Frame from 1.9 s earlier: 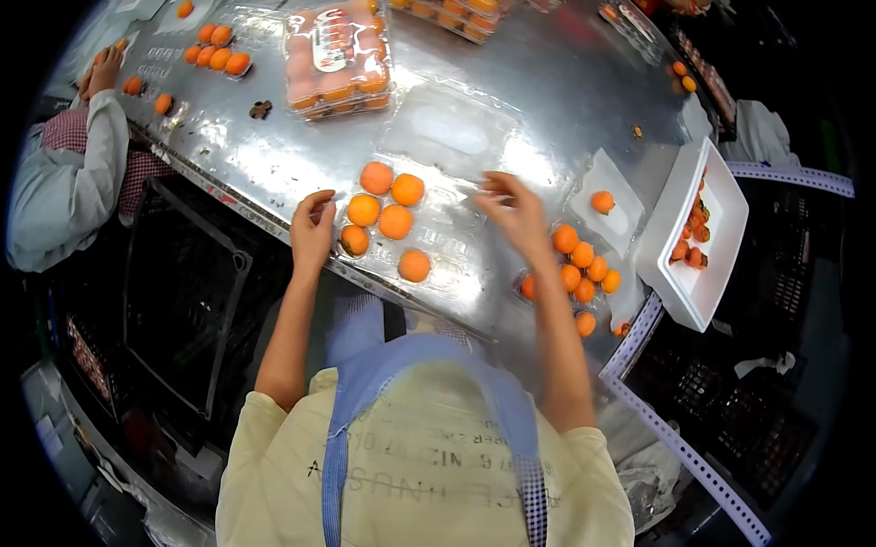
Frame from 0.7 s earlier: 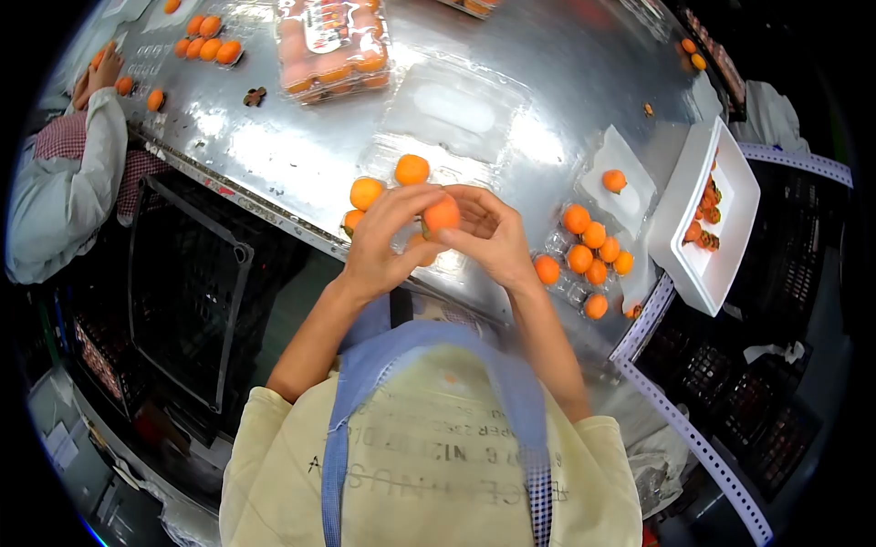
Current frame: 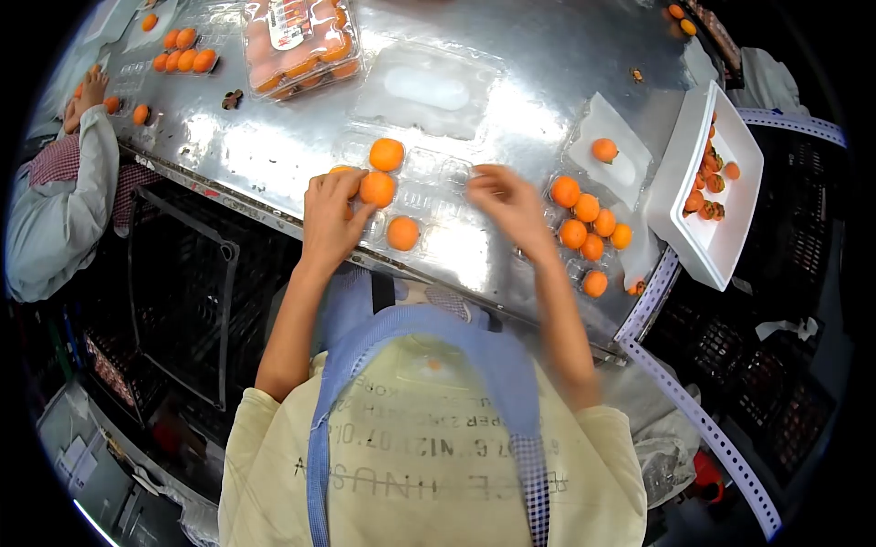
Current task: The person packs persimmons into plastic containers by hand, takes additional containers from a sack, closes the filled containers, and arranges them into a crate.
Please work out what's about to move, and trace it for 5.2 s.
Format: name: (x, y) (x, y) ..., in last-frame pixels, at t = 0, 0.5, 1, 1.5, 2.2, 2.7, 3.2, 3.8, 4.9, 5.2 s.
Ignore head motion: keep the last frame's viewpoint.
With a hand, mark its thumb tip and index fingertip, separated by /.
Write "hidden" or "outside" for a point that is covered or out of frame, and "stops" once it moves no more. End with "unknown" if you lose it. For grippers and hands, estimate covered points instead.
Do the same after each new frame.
orange persimmon: (376, 189) (381, 192) (373, 189) (432, 207) (482, 267) (500, 271) (502, 276) (506, 269) (540, 272) (555, 275)
orange persimmon: (402, 232) (402, 232) (438, 217) (478, 229) (535, 258) (522, 270) (525, 270) (543, 269) (578, 272) (578, 272)
left hand: (369, 207)/(365, 172) (376, 205)/(387, 174) (381, 214)/(369, 169) (421, 212)/(441, 183) (509, 245)/(509, 256) (535, 282)/(530, 260) (537, 284)/(531, 264) (514, 257)/(520, 253) (527, 293)/(545, 247) (521, 285)/(564, 258)
right hand: (473, 193)/(474, 171) (405, 251)/(407, 224) (438, 234)/(442, 200) (473, 255)/(493, 211) (545, 286)/(553, 244) (522, 297)/(549, 255) (523, 296)/(542, 254) (543, 286)/(574, 259) (539, 298)/(569, 264) (531, 290)/(559, 254)

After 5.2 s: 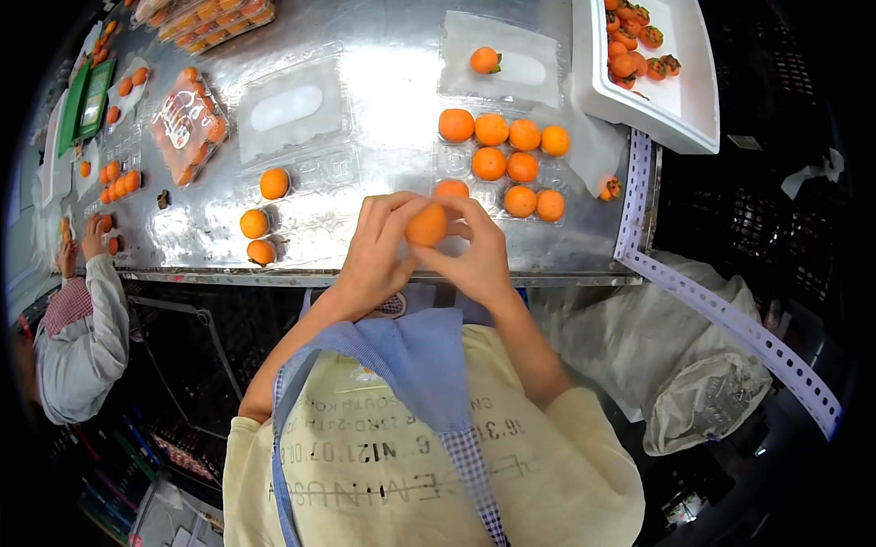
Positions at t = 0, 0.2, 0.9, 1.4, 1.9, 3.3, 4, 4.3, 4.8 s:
orange persimmon: (275, 183) (275, 183) (275, 183) (275, 183) (275, 183) (314, 198) (320, 202) (313, 204) (331, 201)
orange persimmon: (427, 223) (446, 218) (564, 174) (552, 173) (549, 176) stops
left hand: (411, 247)/(426, 201) (424, 249)/(428, 199) (412, 236)/(416, 219) (392, 230)/(396, 215) (253, 241)/(248, 230) (279, 209)/(287, 182) (287, 216)/(283, 188) (290, 212)/(286, 186) (297, 198)/(312, 189)
right hand: (418, 249)/(439, 196) (442, 244)/(455, 194) (558, 182)/(585, 169) (550, 184)/(575, 169) (510, 170)/(524, 147) (300, 225)/(278, 184) (303, 234)/(295, 178) (301, 234)/(288, 185) (316, 231)/(313, 181)

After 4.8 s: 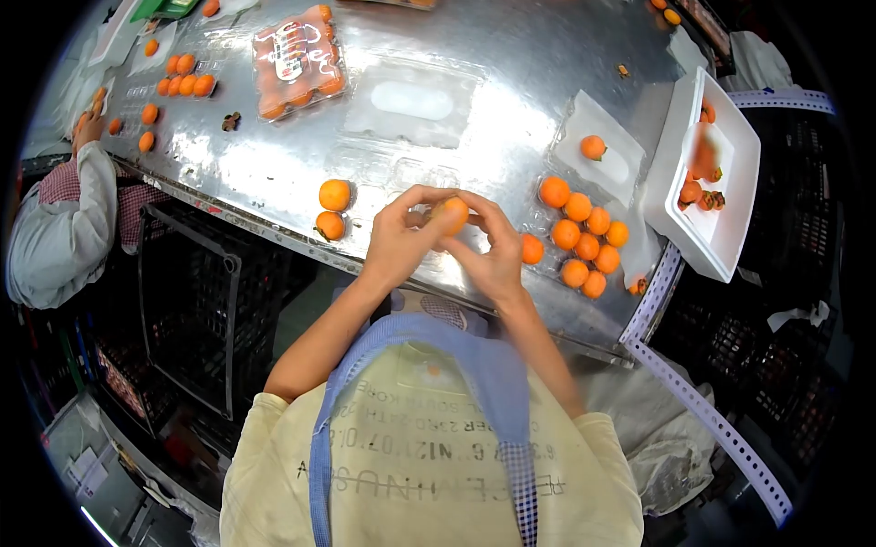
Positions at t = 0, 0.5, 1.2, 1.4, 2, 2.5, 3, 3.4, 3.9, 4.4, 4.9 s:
orange persimmon: (450, 215) (633, 180) hidden hidden hidden hidden hidden hidden hidden hidden hidden
yellow-orange persimmon: (334, 194) (334, 194) (334, 194) (334, 194) (334, 194) (334, 194) (335, 194) (340, 195) (356, 189) (400, 196) (519, 211)
orange persimmon: (330, 226) (330, 226) (330, 226) (328, 225) (305, 214) (366, 210) (620, 162) (724, 153) hidden hidden hidden
left hand: (445, 203)/(452, 200) (440, 217)/(442, 199) (314, 219)/(305, 204) (329, 237)/(311, 213) (307, 232)/(293, 202) (368, 239)/(358, 198) (346, 215)/(335, 184) (346, 199)/(330, 178) (332, 186)/(351, 172) (374, 183)/(394, 189) (380, 202)/(374, 188)
right hand: (439, 239)/(461, 195) (626, 184)/(646, 173) (508, 175)/(519, 154) (358, 197)/(357, 174) (330, 211)/(327, 173) (364, 233)/(372, 187) (632, 170)/(624, 154) (605, 166)/(600, 153) (398, 216)/(400, 187) (398, 215)/(407, 177) (511, 221)/(533, 197)

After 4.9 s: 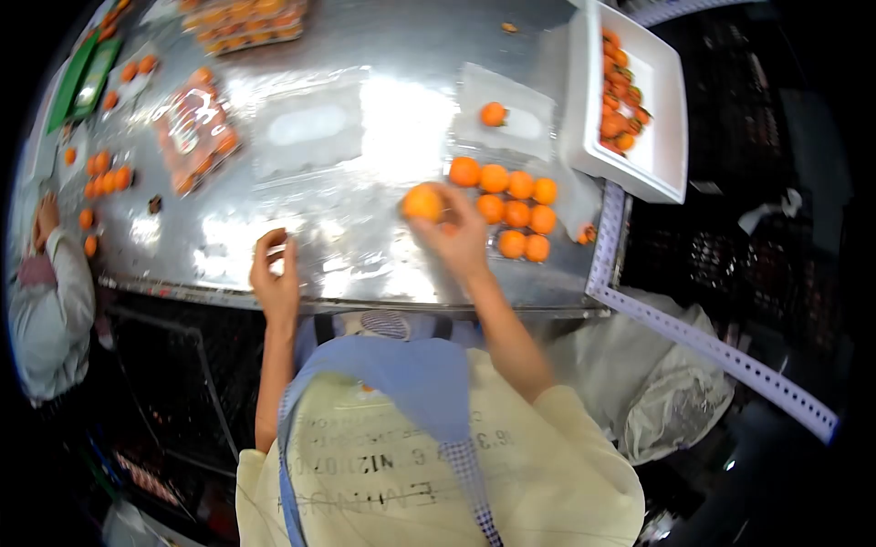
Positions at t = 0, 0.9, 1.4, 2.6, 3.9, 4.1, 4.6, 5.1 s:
yellow-orange persimmon: (423, 205) (599, 245) stops
clear plastic clamshell container: (315, 185) (286, 213) (374, 197) (688, 458) (688, 435) (688, 435) (688, 435) hidden
white woven sack: (650, 383) (650, 383) (650, 383) (671, 440) (668, 437) (671, 435) (669, 424) (645, 430)
left hand: (291, 242)/(282, 230) (259, 259)/(252, 246) (322, 268)/(321, 224) (636, 427)/(643, 426) (637, 441)/(645, 443) (644, 440)/(651, 441) (648, 428)/(654, 425) (626, 400)/(635, 397)
right hand: (413, 219)/(430, 188) (433, 237)/(447, 208) (416, 252)/(439, 224) (673, 492)/(693, 491) (635, 438)/(648, 421) (644, 439)/(652, 425) (654, 434)/(667, 414) (631, 429)/(636, 425)

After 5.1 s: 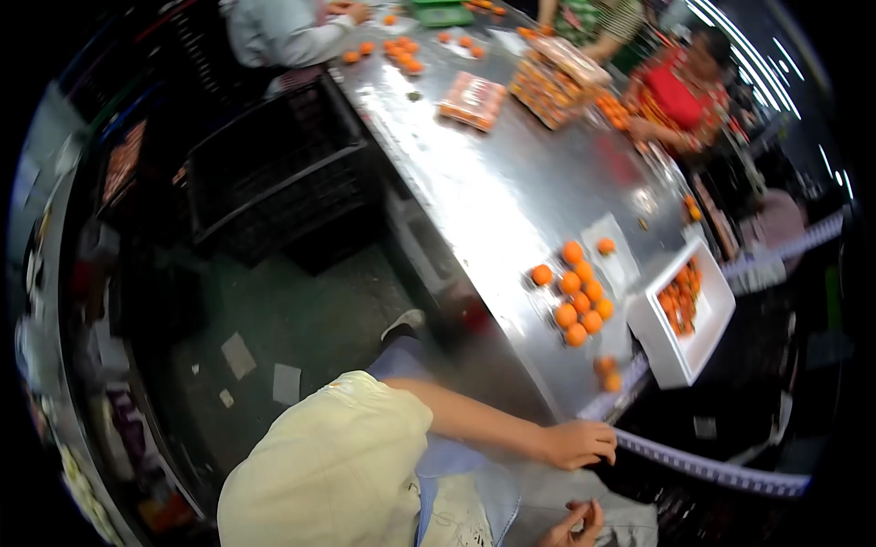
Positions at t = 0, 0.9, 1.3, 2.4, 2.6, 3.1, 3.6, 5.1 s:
empty black plastic crate: (274, 157) (273, 163) (236, 186) (102, 311) (101, 302) (83, 289) (95, 306) (101, 295)
left hand: (594, 464)/(606, 462) (261, 192)/(263, 201) (211, 226)/(215, 226) (100, 351)/(103, 351) (86, 338)/(89, 338) (80, 318)/(78, 323) (88, 338)/(88, 340) (112, 212)/(112, 210)
right hand: (580, 504)/(589, 501) (332, 211)/(331, 206) (307, 198)/(308, 195) (109, 262)/(128, 273) (123, 270)/(126, 276) (82, 287)/(88, 293) (85, 261)/(90, 266) (128, 125)/(136, 120)

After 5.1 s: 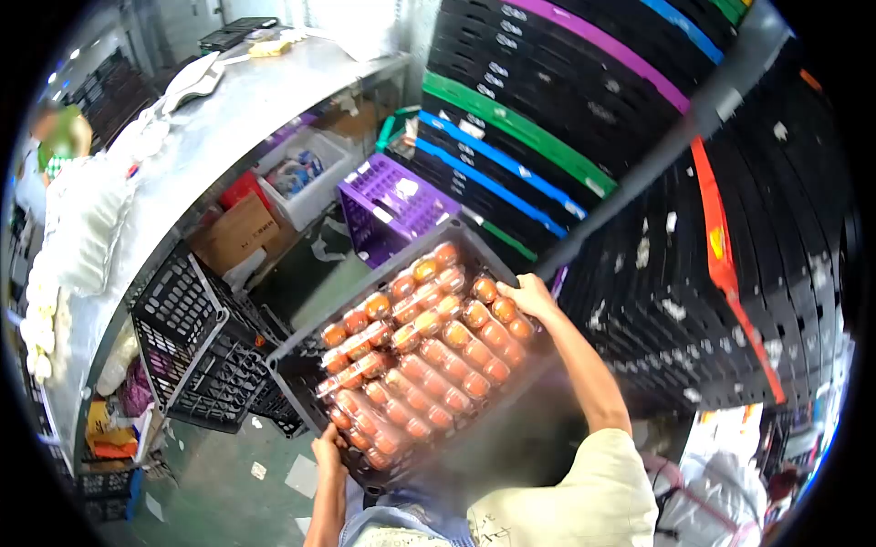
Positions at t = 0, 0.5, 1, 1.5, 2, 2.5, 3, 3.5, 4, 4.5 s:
black crate of packed persimmons: (413, 356) (442, 455) outside outside outside outside outside outside outside outside
left hand: (334, 424)/(337, 439) (316, 419)/(308, 428) (449, 510)/(437, 518) outside outside outside outside/(601, 539) outside outside outside
right hand: (498, 286)/(513, 293) (542, 490)/(538, 495) outside outside outside outside outside outside outside outside

